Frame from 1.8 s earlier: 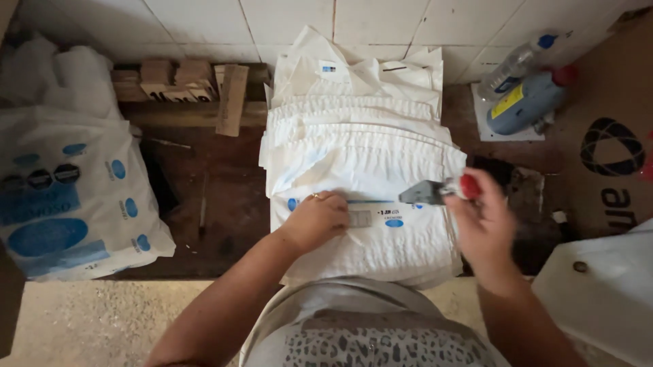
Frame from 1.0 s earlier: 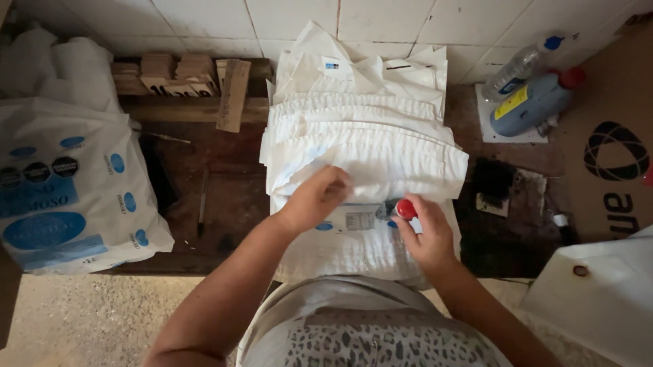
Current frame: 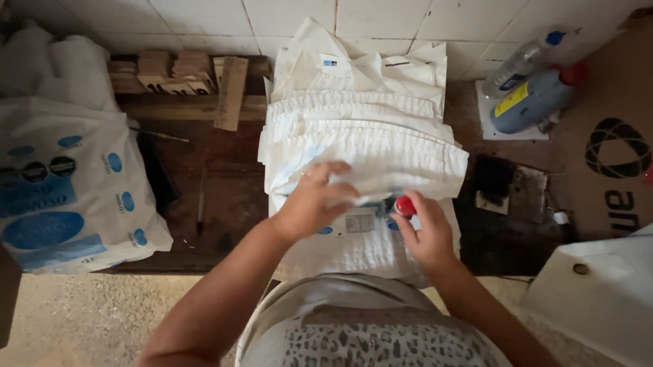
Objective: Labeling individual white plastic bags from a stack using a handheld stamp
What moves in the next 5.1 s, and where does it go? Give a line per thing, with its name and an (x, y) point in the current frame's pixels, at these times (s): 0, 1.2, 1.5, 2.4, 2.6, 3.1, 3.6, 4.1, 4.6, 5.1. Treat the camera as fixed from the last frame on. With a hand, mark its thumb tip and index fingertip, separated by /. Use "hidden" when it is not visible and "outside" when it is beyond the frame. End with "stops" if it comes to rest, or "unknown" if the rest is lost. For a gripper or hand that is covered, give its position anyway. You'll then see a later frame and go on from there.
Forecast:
metal hand stamp with red knob: (398, 207) (453, 221) (399, 217) (515, 181) (516, 179) (437, 211) (406, 210) (420, 229) (435, 212) (406, 241)
white plastic bag with blue print: (362, 232) (361, 220) (363, 181) hidden hidden hidden hidden hidden hidden hidden
white plastic bag with blue print: hidden hidden (363, 232) (360, 196) (362, 187) (365, 172) hidden hidden hidden hidden
white plastic bag with blue print: hidden hidden hidden (366, 229) (366, 229) (366, 229) (356, 231) (357, 184) hidden hidden
white plastic bag with blue print: hidden hidden hidden hidden hidden hidden hidden (358, 227) (359, 229) (364, 173)
left hand: (351, 207)/(359, 196) (333, 217)/(328, 222) (325, 171)/(321, 162) (325, 203)/(319, 208) (320, 184)/(312, 193) (313, 169)/(301, 147) (307, 252)/(310, 241) (304, 187)/(303, 179) (311, 249)/(309, 242) (308, 184)/(292, 157)
right hand: (389, 214)/(404, 192) (471, 228)/(482, 201) (392, 225)/(405, 203) (521, 186)/(538, 168) (524, 182)/(541, 164) (452, 222)/(463, 192) (412, 214)/(420, 192) (425, 238)/(441, 213) (448, 217)/(462, 194) (410, 258)/(414, 236)

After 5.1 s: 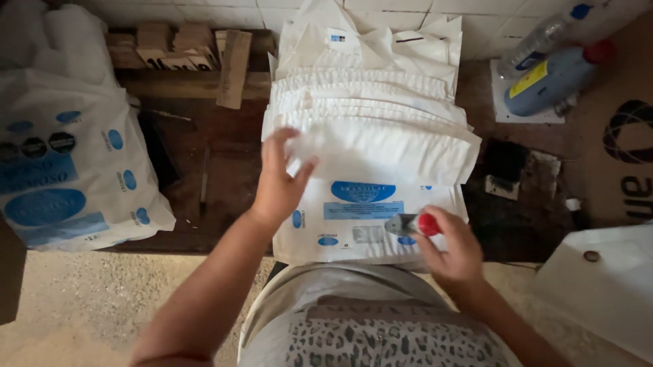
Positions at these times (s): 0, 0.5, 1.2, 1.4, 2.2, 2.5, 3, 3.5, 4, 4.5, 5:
metal hand stamp with red knob: (412, 224) (465, 197) (404, 228) (427, 207) (527, 162) (472, 216) (416, 225) (532, 235) (416, 213) (458, 187) (405, 214)
white plastic bag with blue print: (364, 209) (365, 213) (375, 152) hidden hidden hidden hidden hidden hidden hidden hidden
white plastic bag with blue print: hidden hidden (367, 218) (365, 216) (373, 144) (371, 151) hidden hidden hidden hidden hidden
white plastic bag with blue print: hidden hidden hidden hidden (367, 217) (367, 217) (365, 221) (368, 218) (372, 148) hidden hidden
white plastic bag with blue print: hidden hidden hidden hidden hidden hidden hidden hidden (365, 221) (370, 211) (378, 167)
left hand: (314, 162)/(297, 134) (306, 234)/(308, 232) (324, 219)/(333, 188) (292, 262)/(319, 232) (281, 136)/(288, 144) (334, 209)/(338, 198) (307, 263)/(328, 244) (323, 219)/(318, 220) (298, 132)/(287, 120) (344, 226)/(347, 220) (352, 165)/(345, 145)
right hand: (416, 241)/(421, 219) (481, 204)/(497, 180) (399, 236)/(410, 216) (436, 213)/(451, 187) (534, 164)/(552, 146) (498, 219)/(507, 195) (417, 233)/(428, 211) (561, 249)/(577, 224) (412, 221)/(427, 198) (469, 190)/(490, 167) (402, 223)/(412, 201)

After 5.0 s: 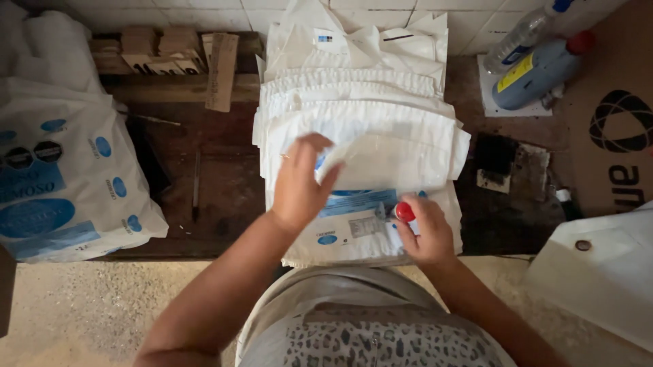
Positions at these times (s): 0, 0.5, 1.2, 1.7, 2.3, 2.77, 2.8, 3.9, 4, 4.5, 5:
metal hand stamp with red knob: (396, 211) (523, 155) (515, 158) (423, 205) (464, 196) (408, 212) (403, 209) (463, 214) (466, 215) (463, 222) (426, 216)
white plastic bag with blue print: (362, 222) (362, 222) (360, 212) (361, 160) hidden hidden hidden hidden hidden hidden hidden
white plastic bag with blue print: hidden hidden hidden (360, 217) (363, 215) (363, 178) (363, 177) hidden hidden hidden hidden
white plastic bag with blue print: hidden hidden hidden hidden hidden (360, 223) (360, 223) (369, 213) (369, 212) (369, 212) (369, 178)
left hand: (341, 164)/(333, 145) (305, 266)/(330, 222) (309, 215)/(312, 216) (276, 147)/(273, 138) (329, 218)/(327, 213) (319, 182)/(318, 177) (319, 182)/(318, 177) (349, 231)/(349, 227) (350, 228)/(354, 223) (352, 233)/(353, 228) (356, 193)/(356, 188)
right hand: (393, 220)/(403, 198) (536, 161)/(561, 141) (520, 161)/(538, 142) (426, 214)/(441, 187) (479, 204)/(504, 179) (405, 221)/(420, 197) (399, 218)/(414, 195) (480, 221)/(495, 195) (481, 224)/(497, 197) (478, 230)/(491, 205) (431, 225)/(447, 201)

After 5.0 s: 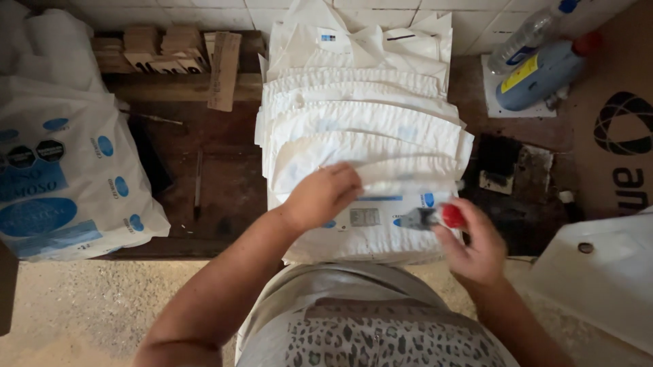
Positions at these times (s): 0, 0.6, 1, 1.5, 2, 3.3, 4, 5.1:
metal hand stamp with red knob: (430, 217) (454, 180) (436, 216) (439, 180) (532, 160) (425, 214) (472, 194) (469, 197)
white plastic bag with blue print: (365, 224) (367, 213) (369, 176) hidden hidden hidden hidden hidden
white plastic bag with blue print: hidden hidden (365, 221) (371, 218) (371, 215) (370, 165) hidden hidden
left hand: (359, 193)/(359, 188) (351, 234)/(353, 221) (351, 187)/(348, 184) (341, 254)/(360, 229) (338, 244)/(358, 207) (336, 149)/(330, 138) (336, 216)/(336, 211) (320, 242)/(335, 229)
right hand: (435, 226)/(451, 202) (469, 181)/(485, 158) (442, 225)/(458, 198) (449, 182)/(463, 159) (540, 165)/(558, 145) (425, 224)/(439, 200) (489, 201)/(508, 176) (491, 199)/(499, 176)

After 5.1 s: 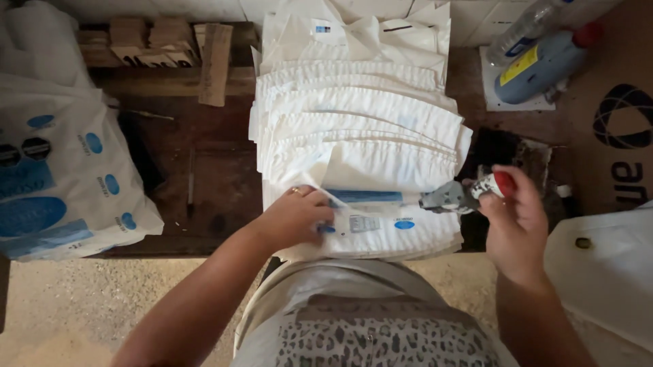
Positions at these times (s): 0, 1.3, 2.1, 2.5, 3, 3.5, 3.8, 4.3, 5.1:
metal hand stamp with red knob: (466, 193) (473, 193) (518, 152) (535, 143) (400, 206) (474, 195) (419, 222) (427, 184) (395, 215)
white plastic bag with blue print: hidden (363, 211) (364, 172) (364, 163) hidden hidden hidden hidden hidden
white plastic bag with blue print: hidden hidden (361, 217) (361, 217) (361, 217) (362, 212) (362, 177) hidden hidden
white plastic bag with blue print: hidden hidden hidden hidden hidden hidden (358, 225) (364, 223) (363, 180)
left hand: (316, 239)/(330, 225) (316, 225)/(317, 227) (324, 194)/(328, 178) (309, 162)/(315, 160) (339, 176)/(347, 175) (337, 221)/(333, 218) (341, 188)/(342, 181) (334, 253)/(350, 234) (353, 228)/(357, 216)
right hand: (488, 195)/(497, 171) (494, 199)/(508, 172) (524, 157)/(543, 136) (550, 144)/(569, 125) (395, 216)/(407, 191) (498, 199)/(520, 173) (420, 235)/(433, 207) (450, 173)/(455, 158) (392, 226)/(403, 203)

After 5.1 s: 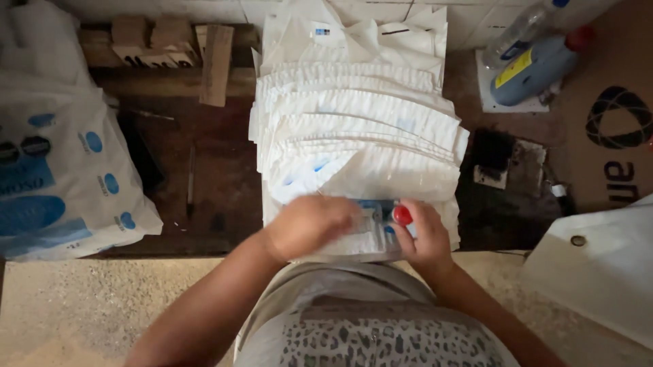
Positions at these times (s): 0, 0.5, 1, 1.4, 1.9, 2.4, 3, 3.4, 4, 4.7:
metal hand stamp with red knob: (394, 214) (456, 190) (391, 220) (484, 166) (514, 151) (538, 146) (402, 189) (456, 200) (414, 181) (392, 213)
white plastic bag with blue print: (362, 232) (358, 213) (365, 183) hidden hidden hidden hidden hidden hidden hidden
white plastic bag with blue print: hidden hidden (358, 231) (359, 220) (362, 210) (361, 173) hidden hidden hidden hidden
white plastic bag with blue print: hidden hidden hidden hidden hidden (357, 223) (361, 216) (363, 204) (361, 169) hidden
white plastic bag with blue print: hidden hidden hidden hidden hidden hidden hidden hidden (364, 221) (362, 195)
left hand: (352, 227)/(357, 214) (324, 222)/(324, 220) (352, 202)/(353, 192) (299, 264)/(330, 233) (324, 227)/(321, 227) (316, 167)/(320, 153) (333, 236)/(347, 215) (343, 209)/(340, 202) (330, 241)/(345, 227) (355, 206)/(357, 194)
right hand: (390, 225)/(401, 202) (476, 193)/(489, 168) (389, 227)/(397, 207) (506, 171)/(521, 150) (520, 156)/(537, 136) (559, 151)/(581, 131) (404, 194)/(417, 167) (472, 205)/(487, 178) (423, 186)/(435, 159) (390, 222)/(396, 204)

